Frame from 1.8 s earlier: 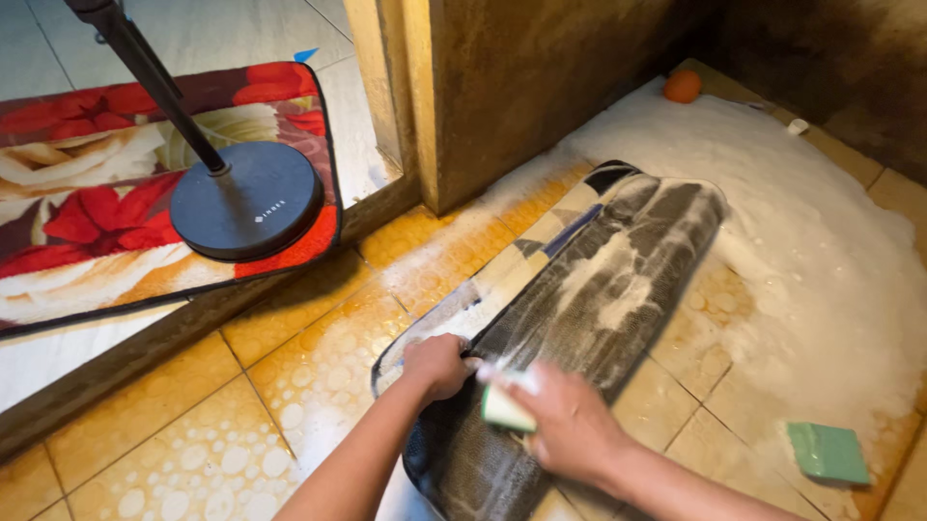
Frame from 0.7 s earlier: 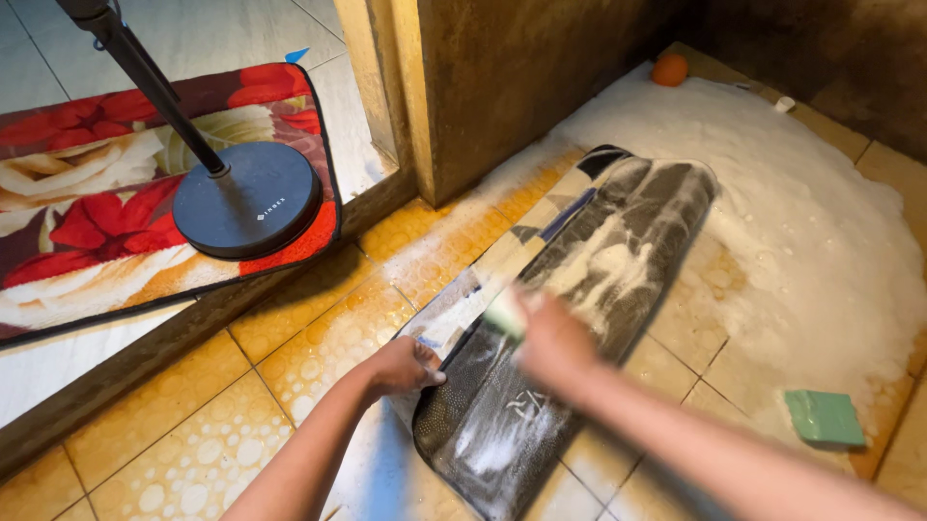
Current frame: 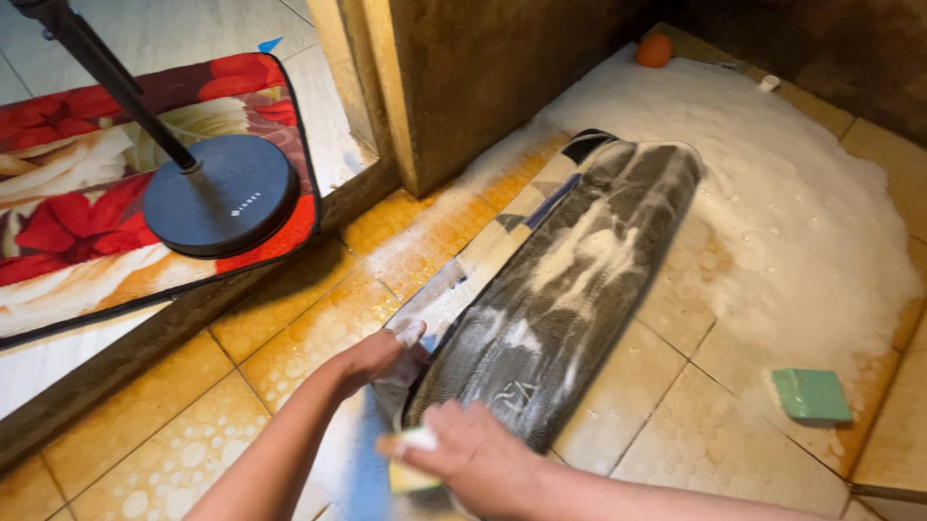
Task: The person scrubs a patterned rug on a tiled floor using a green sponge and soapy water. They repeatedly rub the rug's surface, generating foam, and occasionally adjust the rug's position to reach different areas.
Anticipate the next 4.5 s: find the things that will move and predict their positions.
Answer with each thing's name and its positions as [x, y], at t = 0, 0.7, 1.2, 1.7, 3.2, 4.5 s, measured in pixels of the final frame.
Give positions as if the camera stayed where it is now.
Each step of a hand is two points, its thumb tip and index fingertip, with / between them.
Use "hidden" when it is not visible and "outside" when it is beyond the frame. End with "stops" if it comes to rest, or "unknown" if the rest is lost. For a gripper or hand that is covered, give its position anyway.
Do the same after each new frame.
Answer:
beige rug with navy and brown geometric pattern: [539, 301] [538, 305] [537, 306] [541, 295] [499, 326] [497, 320]
green and cream scrubbing sponge: [416, 463] [492, 464] [557, 307] [656, 215] [539, 285] [595, 202]
left hand: [424, 325]/[428, 359] [464, 323]/[428, 350] [472, 336]/[448, 329] [497, 299]/[501, 272] [459, 297]/[475, 284] [502, 310]/[464, 281]
right hand: [446, 455]/[395, 436] [527, 497]/[463, 443] [582, 346]/[552, 276] [662, 251]/[668, 185] [559, 314]/[535, 263] [587, 225]/[596, 169]

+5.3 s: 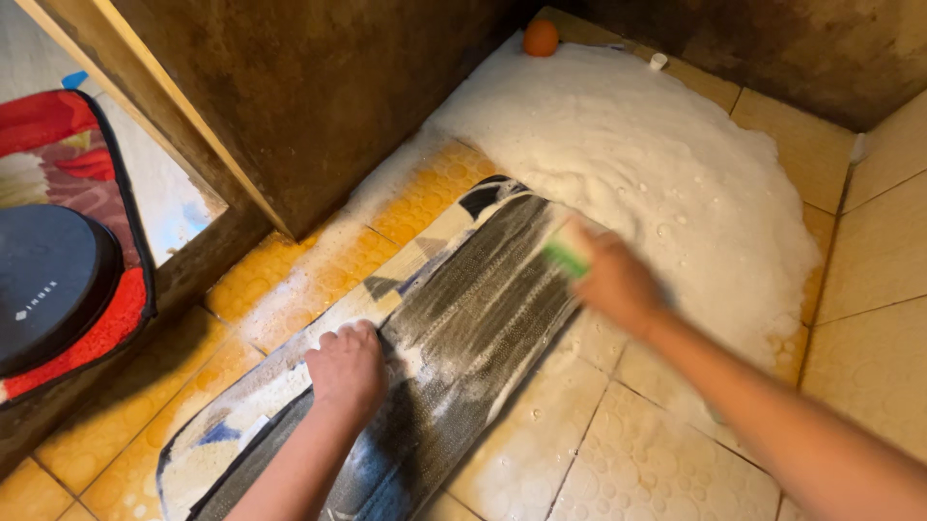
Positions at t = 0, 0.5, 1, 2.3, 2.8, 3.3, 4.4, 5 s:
beige rug with navy and brown geometric pattern: [403, 365] [405, 353] [397, 344] [439, 373] [450, 362] [447, 371] [456, 371] [452, 380]
green and cream scrubbing sponge: [571, 250] [521, 323] [564, 201] [521, 371] [504, 379] [519, 359] [502, 304] [522, 295]
left hand: [364, 361]/[361, 340] [374, 351]/[365, 343] [372, 360]/[364, 345] [492, 486]/[522, 451] [515, 500]/[465, 370] [444, 488]/[453, 365] [363, 422]/[405, 379] [360, 420]/[400, 381]
right hand: [571, 277]/[578, 209] [533, 365]/[514, 281] [569, 241]/[590, 169] [547, 409]/[515, 337] [538, 425]/[493, 352] [555, 404]/[512, 329] [530, 330]/[503, 284] [541, 329]/[512, 265]

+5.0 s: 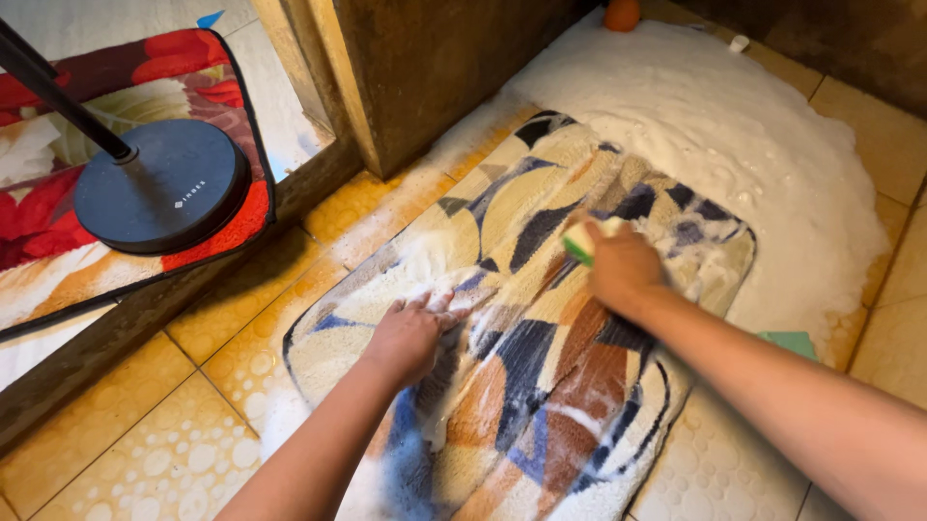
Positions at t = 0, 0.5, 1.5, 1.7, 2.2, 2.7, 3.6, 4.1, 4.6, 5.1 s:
beige rug with navy and brown geometric pattern: [513, 311] [512, 310] [518, 284] [519, 284] [519, 273] [521, 269] [511, 271] [523, 270] [534, 266] [533, 265]
green and cream scrubbing sponge: [585, 242] [622, 246] [608, 296] [604, 355] [597, 296] [688, 219] [549, 305] [632, 198] [662, 153] [673, 143]
left hand: [430, 333]/[466, 308] [460, 371]/[465, 309] [458, 326]/[474, 275] [455, 320]/[475, 273] [460, 285]/[462, 283] [459, 281]/[465, 275] [448, 289]/[452, 288] [460, 291]/[461, 285] [470, 299]/[471, 279] [463, 295]/[473, 273]
right hand: [600, 273]/[579, 215] [625, 277]/[619, 205] [613, 337]/[616, 296] [629, 387]/[594, 332] [615, 336]/[588, 263] [688, 256]/[704, 191] [582, 327]/[566, 296] [633, 234]/[647, 174] [652, 183]/[681, 124] [661, 176]/[685, 118]

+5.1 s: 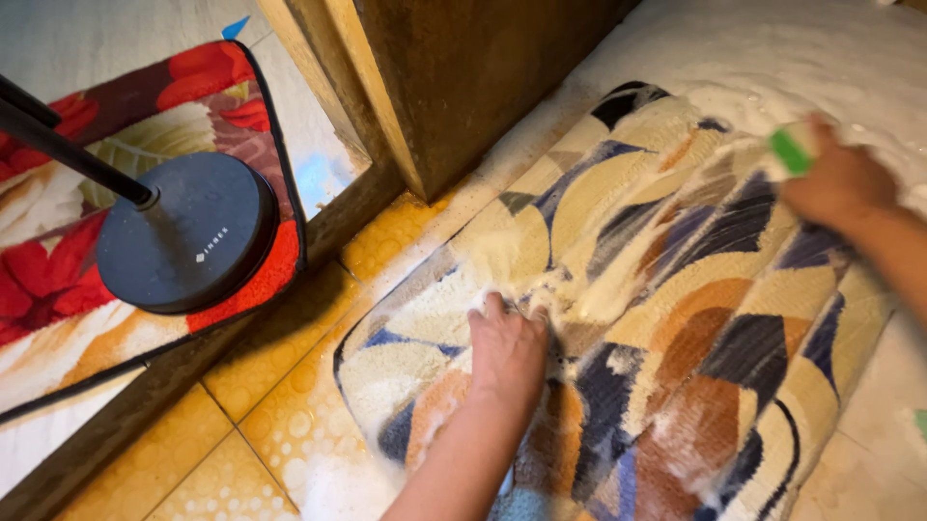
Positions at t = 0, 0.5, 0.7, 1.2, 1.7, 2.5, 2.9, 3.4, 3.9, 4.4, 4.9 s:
beige rug with navy and brown geometric pattern: [608, 311] [602, 312] [600, 313] [588, 320] [580, 319] [581, 313] [589, 334] [591, 330] [585, 321] [594, 337] [601, 355]
green and cream scrubbing sponge: [794, 148] [742, 217] [915, 208] [898, 226] [818, 259] [879, 226] [637, 431] [715, 467] [798, 291] [787, 337] [579, 444]
left hand: [522, 347]/[533, 318] [516, 344]/[529, 312] [515, 344]/[531, 306] [509, 351]/[528, 308] [514, 335]/[526, 310] [534, 372]/[525, 332] [541, 402]/[521, 354] [526, 434]/[526, 372] [524, 401]/[526, 358] [557, 443]/[538, 365] [482, 480]/[498, 435]
right hand: [777, 192]/[812, 113] [756, 256]/[748, 175] [884, 246]/outside [889, 268]/[920, 184] [827, 301]/[834, 215] [855, 272]/[916, 183] [671, 465]/[625, 422] [744, 505]/[684, 411] [791, 337]/[813, 248] [804, 385]/[787, 293] [601, 482]/[582, 442]

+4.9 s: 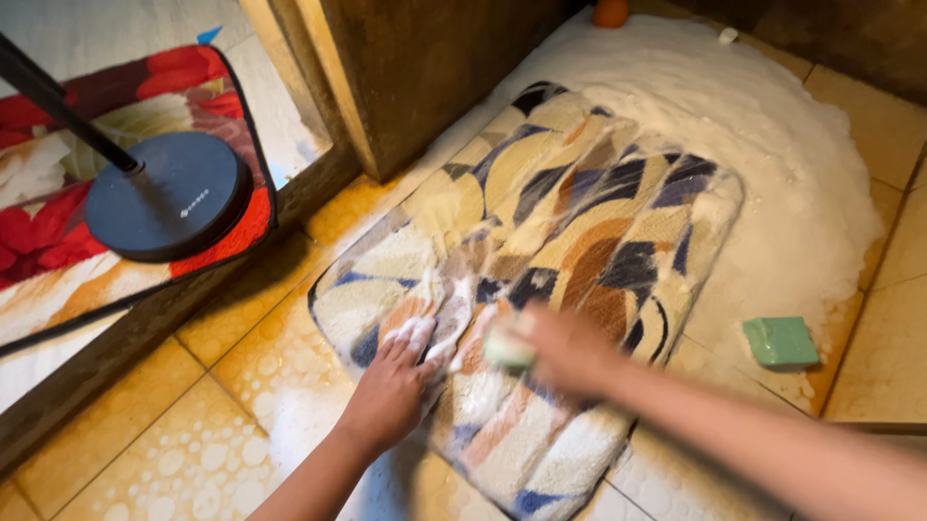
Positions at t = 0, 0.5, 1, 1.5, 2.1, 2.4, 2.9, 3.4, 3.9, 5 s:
beige rug with navy and brown geometric pattern: [524, 282] [524, 279] [534, 281] [548, 281] [534, 276] stops
green and cream scrubbing sponge: [508, 347] [435, 369] [430, 352] [497, 242] [530, 207] [364, 371] [372, 364] [488, 231] [555, 224] [567, 314]
left hand: [435, 383]/[447, 349] [386, 387]/[397, 350] [363, 385]/[390, 350] [369, 379]/[385, 361] [346, 358]/[352, 354] [334, 341]/[338, 327] [331, 365]/[341, 352] [329, 374]/[350, 356] [372, 376]/[354, 348] [430, 355]/[462, 304]
right hand: [524, 372]/[511, 348] [467, 372]/[415, 345] [435, 371]/[433, 338] [508, 274]/[496, 208] [541, 243]/[540, 174] [387, 370]/[363, 350] [389, 367]/[354, 347] [508, 252]/[490, 203] [560, 254]/[550, 199] [594, 335]/[561, 308]

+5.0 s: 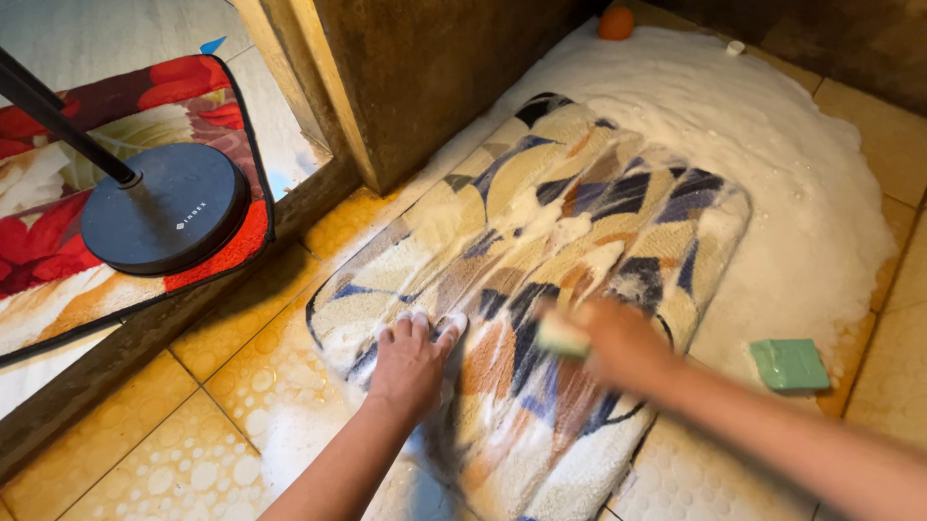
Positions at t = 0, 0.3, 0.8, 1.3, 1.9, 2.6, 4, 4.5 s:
beige rug with navy and brown geometric pattern: [529, 297] [523, 299] [531, 298] [529, 294] [549, 289] [556, 304] stops
green and cream scrubbing sponge: [563, 334] [547, 322] [611, 234] [565, 219] [619, 212] [388, 352] [383, 342] [337, 398]
left hand: [421, 375]/[455, 322] [423, 370]/[453, 326] [419, 357]/[451, 324] [404, 344]/[418, 298] [364, 297]/[365, 290] [353, 343]/[360, 311] [335, 375]/[332, 370] [297, 363]/[303, 349]
right hand: [591, 358]/[558, 328] [569, 355]/[559, 323] [612, 270]/[612, 209] [581, 246]/[570, 194] [641, 236]/[643, 202] [413, 369]/[394, 328] [384, 351]/[372, 316] [365, 411]/[343, 369]

